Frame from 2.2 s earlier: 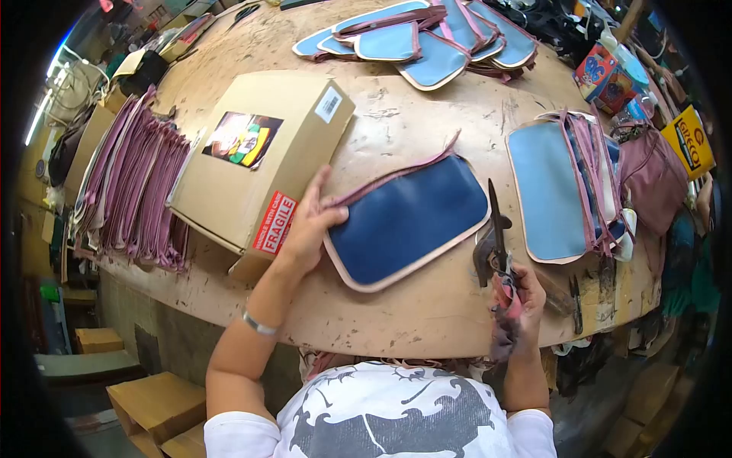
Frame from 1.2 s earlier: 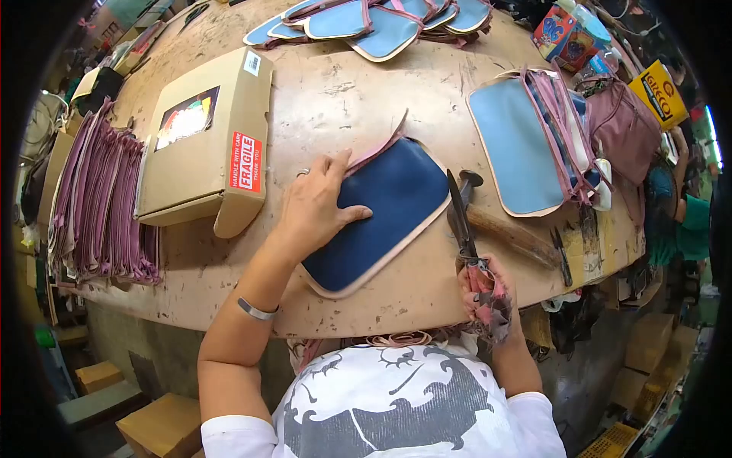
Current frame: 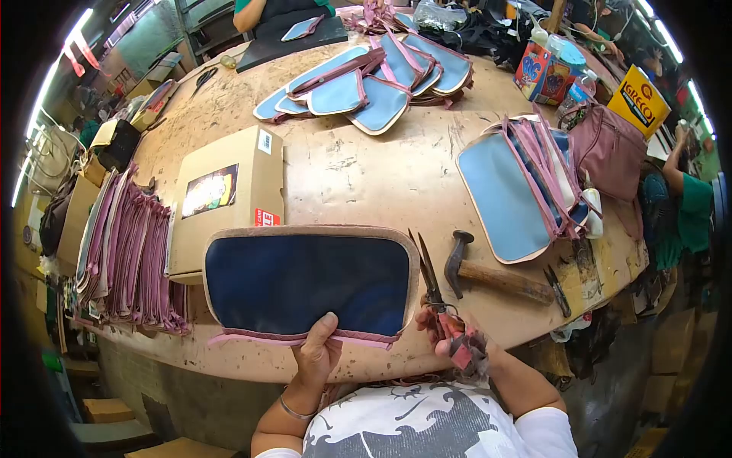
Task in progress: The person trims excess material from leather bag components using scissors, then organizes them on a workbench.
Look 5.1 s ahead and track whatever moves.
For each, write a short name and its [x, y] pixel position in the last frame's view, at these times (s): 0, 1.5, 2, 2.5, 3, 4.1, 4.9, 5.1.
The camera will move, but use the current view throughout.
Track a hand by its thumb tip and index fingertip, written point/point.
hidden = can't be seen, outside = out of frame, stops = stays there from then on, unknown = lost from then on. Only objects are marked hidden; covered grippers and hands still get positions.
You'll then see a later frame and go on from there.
dark blue leather panel with pink zipper: [309, 284] [311, 313] [310, 308] [319, 307] [328, 303] [345, 304] [355, 307] [351, 302]
large scissors with cloth-wrapped handles: [438, 307] [440, 314] [448, 318] [454, 322] [459, 326] [462, 330] stops
left hand: [318, 317]/[323, 308] [342, 342]/[336, 320] [335, 338]/[324, 311] [336, 341]/[330, 316] [341, 342]/[336, 314] [358, 347]/[356, 313] [366, 354]/[365, 325] [343, 342]/[339, 322]
right hand: [428, 348]/[422, 322] [432, 347]/[434, 329] [447, 337]/[460, 339] [456, 339]/[465, 340] [468, 338]/[475, 344] [467, 348]/[471, 347] [464, 344]/[465, 345] [460, 357]/[464, 348]

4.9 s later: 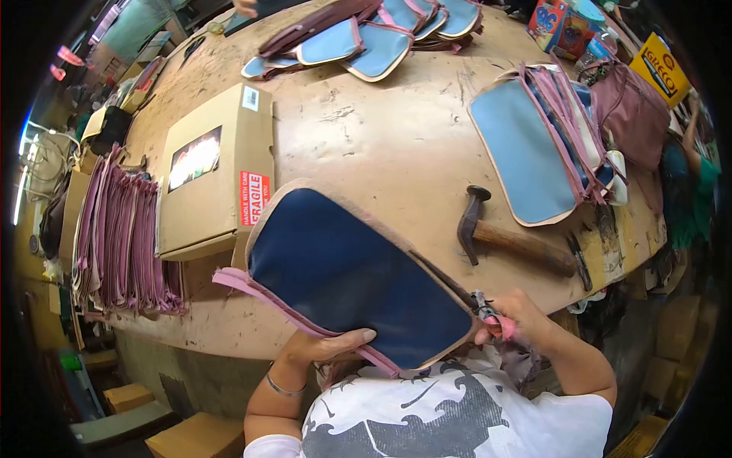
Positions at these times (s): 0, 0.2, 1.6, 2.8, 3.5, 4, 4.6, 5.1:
dark blue leather panel with pink zipper: [352, 278] [350, 272] [363, 281] [383, 297] [382, 294] [389, 290] [390, 294] [388, 299]
left hand: [366, 334]/[365, 299] [341, 317]/[335, 296] [364, 317]/[355, 276] [385, 334]/[386, 305] [386, 332]/[387, 306] [303, 276]/[261, 212] [365, 243]/[376, 211] [365, 251]/[367, 226]
right hand: [479, 324]/[481, 323] [474, 338]/[479, 327] [470, 331]/[483, 329] [466, 344]/[479, 322] [465, 328]/[486, 325] [467, 331]/[485, 322] [462, 328]/[474, 320] [459, 336]/[478, 319]

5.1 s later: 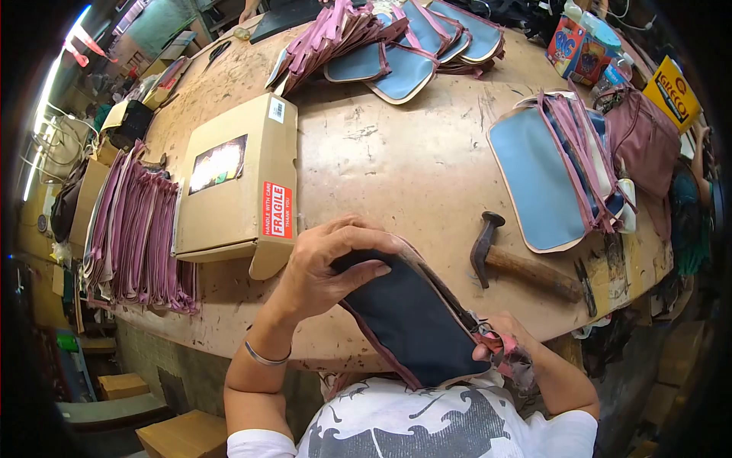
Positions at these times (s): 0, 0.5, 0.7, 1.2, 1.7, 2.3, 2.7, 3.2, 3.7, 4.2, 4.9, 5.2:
dark blue leather panel with pink zipper: [403, 316] [398, 310] [389, 300] [393, 303] [391, 307] [390, 309] [391, 310] [396, 309] [404, 313] [418, 311] [415, 309] [414, 300]
large scissors with cloth-wrapped handles: [475, 325] [478, 327] [477, 329] [468, 319] [464, 319] [464, 321] [463, 323] [462, 321] [465, 322] [467, 312] [465, 304] [483, 297]
left hand: [385, 270]/[389, 247] [337, 290]/[341, 219] [285, 309]/[321, 233] [371, 311]/[346, 266] [374, 316]/[354, 270] [373, 318]/[353, 273] [373, 317]/[360, 273] [353, 263]/[294, 205] [391, 267]/[395, 249] [389, 262]/[400, 250] [390, 258]/[397, 234] [301, 288]/[329, 225]
right hand: [466, 355]/[485, 340] [477, 353]/[483, 343] [468, 350]/[480, 340] [453, 344]/[467, 331] [450, 351]/[472, 337] [454, 346]/[473, 342] [451, 352]/[470, 344] [445, 353]/[464, 339] [447, 352]/[465, 336] [450, 335]/[474, 331] [450, 329]/[472, 326] [466, 323]/[475, 317]

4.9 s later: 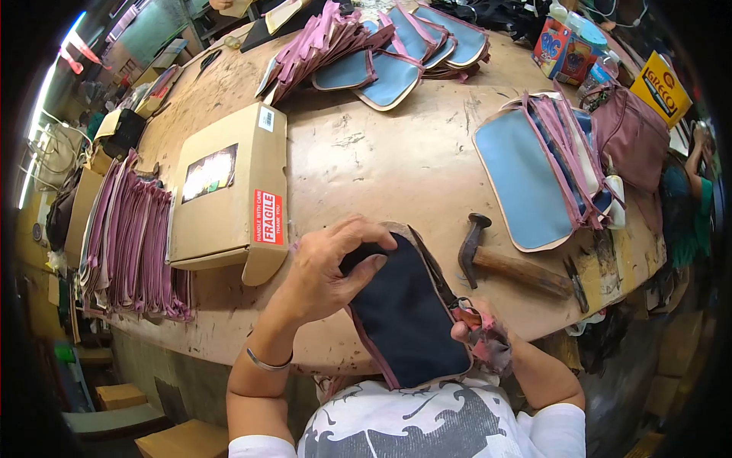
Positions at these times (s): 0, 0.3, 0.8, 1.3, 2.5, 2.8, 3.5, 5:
dark blue leather panel with pink zipper: [403, 309] [401, 303] [370, 282] [326, 257] stops
large scissors with cloth-wrapped handles: [453, 305] [473, 296] [475, 306] [402, 293] hidden hidden hidden [404, 290]
tall stack of panels with pink zippers: [130, 238] [130, 238] [130, 238] [130, 238] [140, 257] [141, 256] [139, 258] [188, 99]
left hand: [377, 260]/[382, 237] [291, 291]/[317, 230] [342, 272]/[338, 246] [290, 330]/[283, 305] [142, 316]/[141, 307] [142, 314]/[144, 305] [154, 316]/[154, 309] [194, 138]/[180, 140]
right hand: [439, 329]/[461, 326] [455, 323]/[464, 317] [464, 344]/[481, 329] [420, 329]/[423, 299] [168, 301]/[180, 283] [166, 301]/[177, 284] [174, 299]/[176, 287] [271, 345]/[256, 330]

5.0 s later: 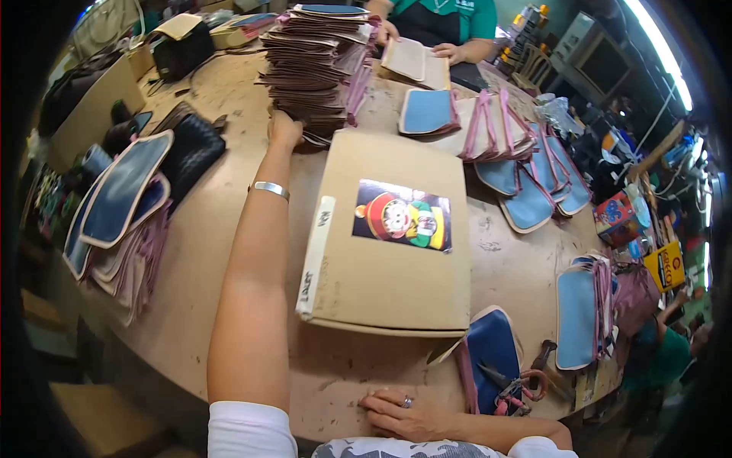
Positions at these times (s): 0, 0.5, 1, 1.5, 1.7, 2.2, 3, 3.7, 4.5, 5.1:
dark blue leather panel with pink zipper: [492, 361] [492, 361] [492, 361] [492, 361] [512, 384] [525, 396] [516, 393] stops
large scissors with cloth-wrapped handles: [512, 387] [512, 387] [515, 388] [532, 398] [523, 404] [531, 409] [532, 411] [537, 400] [526, 398] [535, 395]
tall stack of panels with pink zippers: [320, 71] [329, 58] stops
left hand: [304, 122]/[280, 111] [309, 171]/[312, 159] [474, 415]/[483, 393] [491, 372]/[497, 354] [492, 372]/[502, 346] [513, 394]/[528, 363] [498, 395]/[513, 357] [507, 404]/[511, 366] [499, 406]/[506, 373] [495, 409]/[506, 374]
right hand: [386, 428]/[370, 412] [386, 435]/[375, 415] [522, 413]/[528, 400] [535, 419]/[541, 401] [526, 425]/[533, 407] [529, 431]/[531, 414] [532, 435]/[537, 428] [540, 421]/[539, 409] [526, 419]/[526, 417] [537, 417]/[538, 410]

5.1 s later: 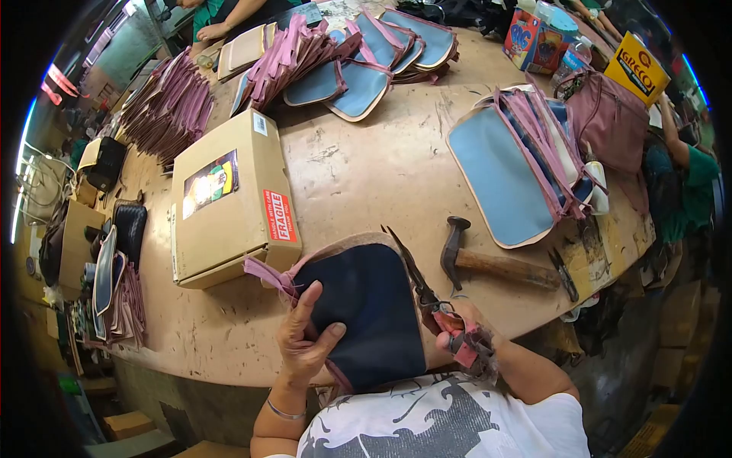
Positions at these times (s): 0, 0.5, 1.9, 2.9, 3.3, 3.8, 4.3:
dark blue leather panel with pink zipper: [364, 314] [362, 315] [366, 319] [370, 317] [371, 322] [375, 323] [379, 327]
large scissors with cloth-wrapped handles: [430, 302] [437, 300] [447, 302] [446, 300] [457, 303] [463, 297] [489, 295]
left hand: [341, 330]/[310, 284] [340, 330]/[313, 286] [344, 334]/[325, 292] [347, 333]/[330, 291] [346, 337]/[328, 293] [352, 338]/[336, 294] [355, 341]/[344, 296]
right hand: [432, 337]/[434, 326] [440, 327]/[434, 321] [451, 347]/[472, 326] [449, 338]/[463, 321] [460, 333]/[473, 324] [465, 334]/[478, 317] [495, 336]/[505, 306]

